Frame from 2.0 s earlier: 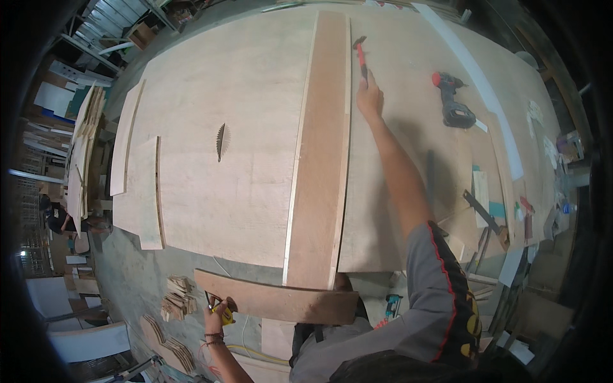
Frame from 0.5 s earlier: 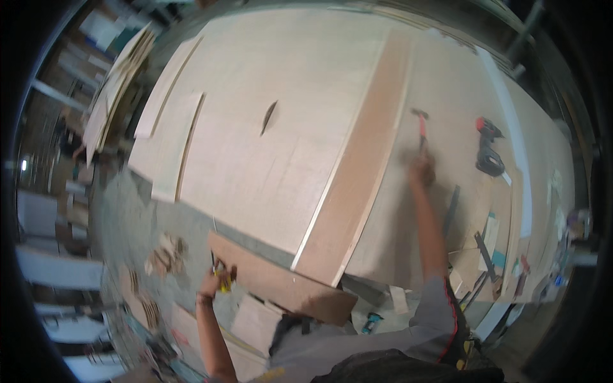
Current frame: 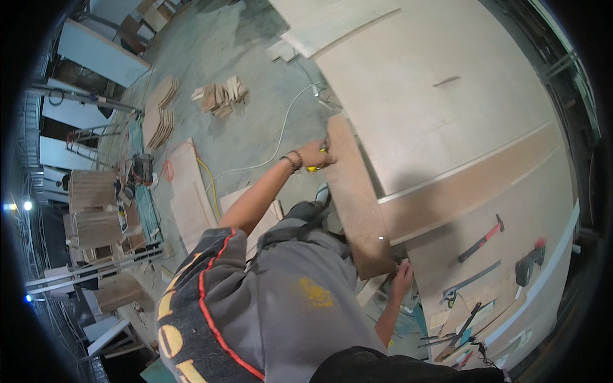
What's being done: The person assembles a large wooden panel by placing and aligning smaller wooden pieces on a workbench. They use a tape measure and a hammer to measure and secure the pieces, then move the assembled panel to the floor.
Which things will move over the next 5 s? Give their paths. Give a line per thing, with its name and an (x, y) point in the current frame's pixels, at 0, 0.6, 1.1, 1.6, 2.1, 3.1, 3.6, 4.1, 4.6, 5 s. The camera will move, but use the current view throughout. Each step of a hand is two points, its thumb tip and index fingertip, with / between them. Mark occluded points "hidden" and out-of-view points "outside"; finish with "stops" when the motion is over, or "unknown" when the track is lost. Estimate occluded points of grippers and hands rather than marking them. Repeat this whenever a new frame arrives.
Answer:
yellow tape measure: (317, 159) (339, 186) (311, 191) (309, 165) (356, 141) (368, 104) (394, 57) (405, 61) (407, 67) (409, 67)
long T-shaped wooden saw fence: (460, 190) (483, 189) (464, 159) (444, 155) (456, 145) (456, 145) (456, 145) (449, 168) (456, 174) (454, 176)
thin black stick: hidden hidden hidden (326, 147) (360, 103) (367, 52) (368, 35) (385, 34) (384, 39) (386, 39)
left hand: (336, 162)/(326, 142) (345, 180)/(349, 173) (307, 193)/(340, 192) (312, 164)/(332, 156) (359, 124)/(363, 124) (388, 111)/(390, 112) (412, 66)/(398, 64) (423, 68)/(414, 66) (423, 73)/(419, 70) (426, 73)/(419, 70)
right hand: (405, 262)/(405, 262) (408, 272)/(408, 280) (382, 185)/(389, 198) (382, 199)/(400, 204) (357, 133)/(354, 135) (398, 120)/(400, 123) (451, 137)/(463, 141) (407, 196)/(417, 199) (410, 204)/(421, 203) (410, 203)/(421, 203)

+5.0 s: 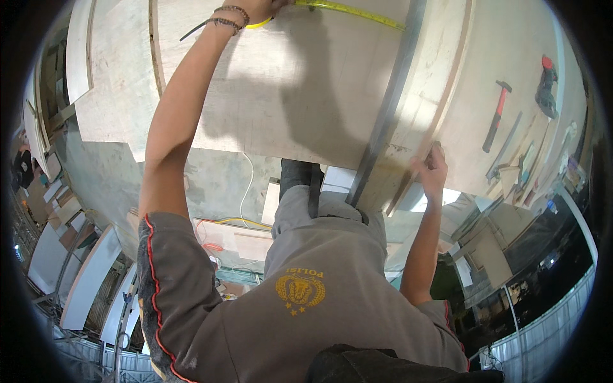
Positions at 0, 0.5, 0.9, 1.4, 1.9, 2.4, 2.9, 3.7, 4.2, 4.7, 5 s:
left hand: (287, 0)/(272, 4) outside/(276, 3) outside/(284, 1) outside/(273, 3) (290, 0)/(276, 4) (291, 0)/(290, 0) outside/(281, 5) outside/(275, 8) outside outside (287, 1)/outside

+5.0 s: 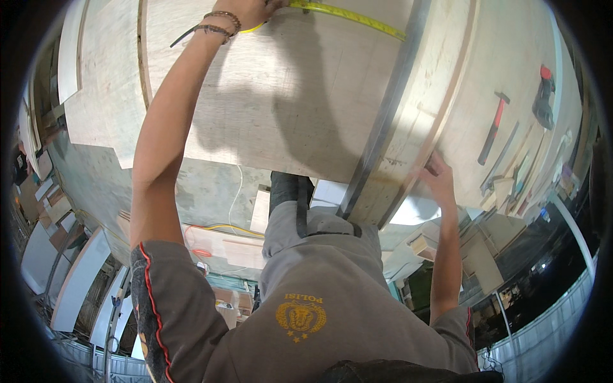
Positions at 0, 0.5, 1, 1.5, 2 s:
red and black hammer: (495, 126) (496, 122) (478, 164) (421, 210) (431, 205)
yellow tape measure: (250, 24) (250, 21) (253, 19) (263, 13) (261, 15)
long T-shaped wooden saw fence: (430, 87) (434, 99) stops
thin black stick: (183, 36) (182, 38) (186, 40) (196, 32) (196, 34)
left hand: (282, 2)/(279, 1) (285, 3)/(264, 10) outside/(263, 9) outside/(273, 5) outside/(273, 5)
right hand: (418, 168)/(425, 150) (483, 140)/(497, 136) (463, 171)/(451, 174) (416, 209)/(405, 211) (414, 213)/(415, 205)

